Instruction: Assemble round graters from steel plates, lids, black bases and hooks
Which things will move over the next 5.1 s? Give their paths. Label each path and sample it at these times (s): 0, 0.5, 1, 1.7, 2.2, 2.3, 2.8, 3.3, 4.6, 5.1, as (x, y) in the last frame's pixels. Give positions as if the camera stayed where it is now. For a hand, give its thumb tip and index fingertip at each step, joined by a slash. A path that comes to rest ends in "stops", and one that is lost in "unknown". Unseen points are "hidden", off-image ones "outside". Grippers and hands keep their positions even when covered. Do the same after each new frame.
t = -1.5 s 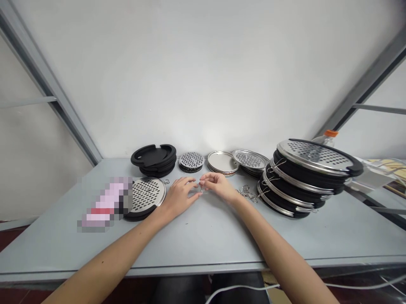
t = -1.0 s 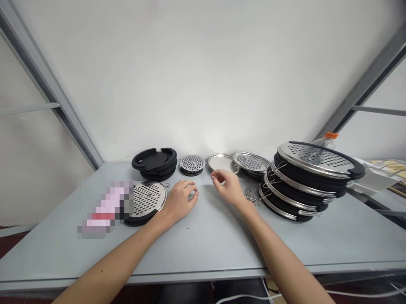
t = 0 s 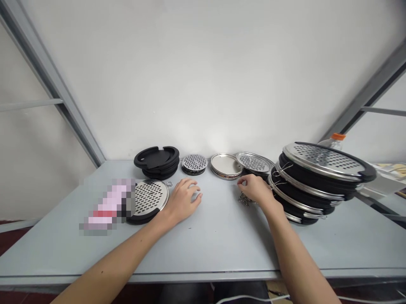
plain round steel plate: (226, 165) (226, 165) (226, 163) (226, 165) (216, 173) (213, 183) (208, 187) (201, 196) (204, 195) (209, 197)
left hand: (199, 193)/(201, 191) (201, 194)/(205, 189) (203, 199)/(207, 198) (204, 199)/(208, 193) (202, 190)/(195, 167) (203, 190)/(195, 167) (201, 197)/(211, 186) (208, 216)/(213, 192) (199, 198)/(198, 183) (202, 193)/(201, 181)
right hand: (241, 185)/(238, 185) (232, 174)/(231, 168) (232, 173)/(231, 166) (227, 171)/(225, 172) (237, 165)/(228, 170) (234, 167)/(228, 173) (224, 171)/(220, 172) (213, 188)/(210, 187) (212, 188)/(211, 189) (212, 187)/(210, 185)

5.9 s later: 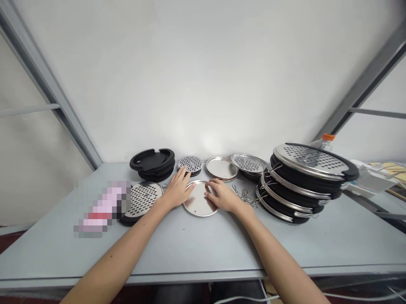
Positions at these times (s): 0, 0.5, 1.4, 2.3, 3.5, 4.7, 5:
flat perforated steel disc: (190, 163) (190, 163) (190, 161) (210, 174) (203, 195) (202, 195) (200, 198)
left hand: (195, 184)/(192, 173) (195, 185)/(191, 174) (191, 176)/(188, 163) (204, 198)/(210, 184) (196, 208)/(197, 183) (195, 219)/(195, 178) (197, 224)/(201, 177)
right hand: (206, 193)/(204, 187) (206, 193)/(205, 186) (207, 195)/(205, 187) (227, 167)/(221, 170) (212, 181)/(207, 182) (209, 181)/(203, 177) (208, 181)/(201, 178)

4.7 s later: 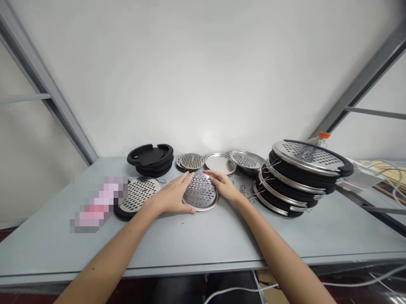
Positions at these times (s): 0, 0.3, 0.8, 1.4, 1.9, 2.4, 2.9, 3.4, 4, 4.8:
left hand: (194, 214)/(194, 174) (196, 219)/(200, 173) (196, 219)/(199, 177) (200, 218)/(200, 183) (200, 220)/(201, 186) (198, 221)/(202, 186) (200, 218)/(198, 175) (198, 219)/(198, 179) (202, 215)/(199, 181) (199, 192)/(196, 184)
right hand: (208, 177)/(202, 173) (206, 177)/(200, 174) (207, 175)/(202, 174) (206, 174)/(202, 174) (211, 171)/(203, 173) (211, 173)/(202, 171) (213, 169)/(207, 174) (212, 171)/(206, 176) (210, 173)/(205, 176) (207, 184)/(203, 178)

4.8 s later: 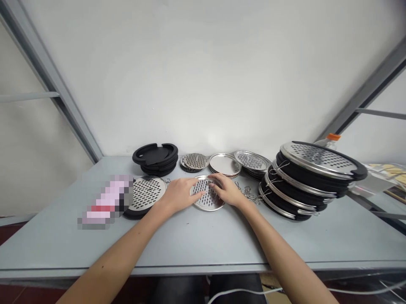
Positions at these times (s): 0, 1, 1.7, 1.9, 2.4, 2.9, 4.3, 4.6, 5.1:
plain round steel plate: (207, 193) (207, 199) (208, 199) (208, 200) (208, 202) (208, 202) (207, 196) (207, 197) (204, 192)
flat perforated steel disc: (207, 194) (207, 199) (208, 199) (208, 200) (208, 202) (208, 202) (207, 196) (207, 197) (204, 192)
left hand: (204, 192)/(201, 184) (195, 193)/(200, 182) (197, 193)/(198, 184) (198, 196)/(201, 182) (199, 197)/(205, 184) (201, 198)/(202, 186) (208, 214)/(202, 182) (208, 212)/(202, 181) (204, 193)/(199, 178)
right hand: (212, 184)/(207, 178) (212, 188)/(206, 181) (216, 183)/(211, 183) (213, 188)/(209, 183) (212, 190)/(207, 184) (212, 190)/(206, 185) (231, 166)/(221, 170) (246, 166)/(227, 170) (230, 166)/(226, 171)

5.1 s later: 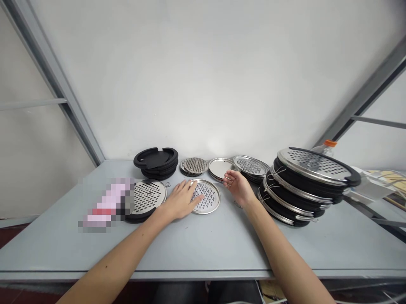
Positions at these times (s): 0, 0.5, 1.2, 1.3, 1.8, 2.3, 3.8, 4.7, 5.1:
rimmed perforated steel lid: (251, 165) (251, 165) (251, 165) (251, 164) (223, 155) (215, 169) (204, 193) stops
left hand: (204, 196)/(199, 182) (200, 196)/(195, 179) (203, 198)/(198, 177) (203, 197)/(198, 176) (201, 191)/(190, 169) (203, 195)/(189, 164) (198, 217)/(198, 174) stops
right hand: (229, 170)/(225, 175) (227, 178)/(223, 173) (232, 177)/(236, 172) (232, 176)/(237, 170) (233, 175)/(229, 164) (233, 173)/(233, 163) (213, 179)/(208, 182) (209, 182)/(207, 186) (208, 184)/(208, 182)

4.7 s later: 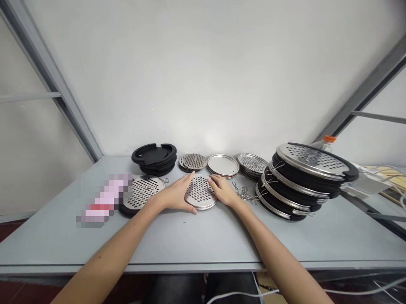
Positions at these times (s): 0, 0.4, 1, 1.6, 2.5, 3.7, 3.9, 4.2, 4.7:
small wire hook: hidden hidden hidden (235, 185) (221, 183) (213, 171) (215, 173) (211, 175) (211, 177)
right hand: (207, 179)/(205, 182) (207, 180)/(206, 179) (207, 181)/(206, 178) (236, 183)/(242, 177) (222, 183)/(221, 183) (217, 173)/(214, 168) (218, 171)/(214, 171) (214, 175)/(211, 173) (213, 176)/(211, 175)

